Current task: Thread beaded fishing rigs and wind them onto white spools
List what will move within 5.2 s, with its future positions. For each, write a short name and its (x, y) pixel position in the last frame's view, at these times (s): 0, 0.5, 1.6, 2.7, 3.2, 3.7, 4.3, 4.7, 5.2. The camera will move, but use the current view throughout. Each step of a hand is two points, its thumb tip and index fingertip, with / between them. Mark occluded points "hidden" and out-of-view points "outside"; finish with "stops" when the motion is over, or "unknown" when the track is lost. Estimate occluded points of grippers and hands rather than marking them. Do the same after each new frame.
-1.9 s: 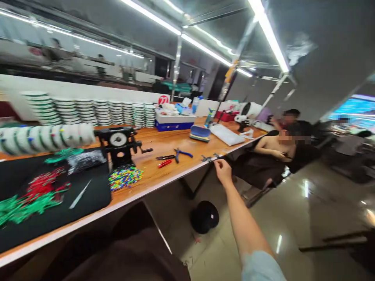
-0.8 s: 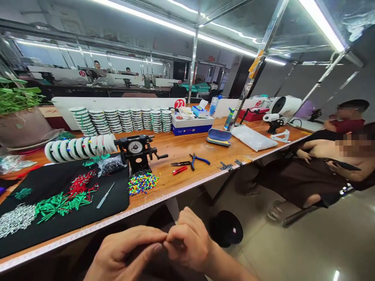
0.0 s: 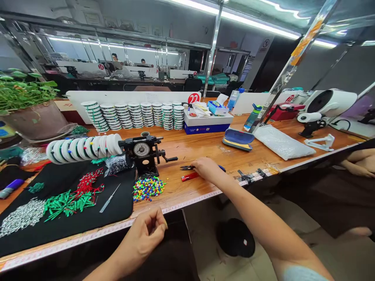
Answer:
black-handled cutting pliers: (191, 167) (166, 242) (190, 167) (183, 192) stops
thin clear fishing line: (164, 222) (141, 231) (123, 254) outside outside outside outside outside outside
left hand: (167, 225)/(160, 231) (138, 237)/(134, 242) (121, 257)/(119, 268) (52, 200)/(54, 199) (63, 190)/(58, 191) outside outside outside outside
right hand: (195, 167)/(193, 170) (169, 230)/(163, 236) (189, 170)/(190, 169) outside outside outside outside outside outside

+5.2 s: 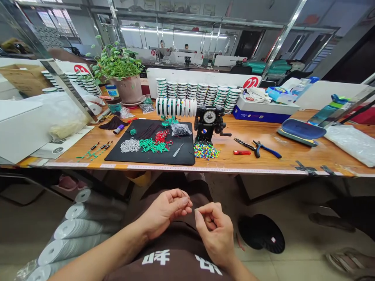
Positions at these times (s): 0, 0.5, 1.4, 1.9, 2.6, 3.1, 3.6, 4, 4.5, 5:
thin black line sleeve: (186, 196) (181, 192) (181, 190) (180, 189) stops

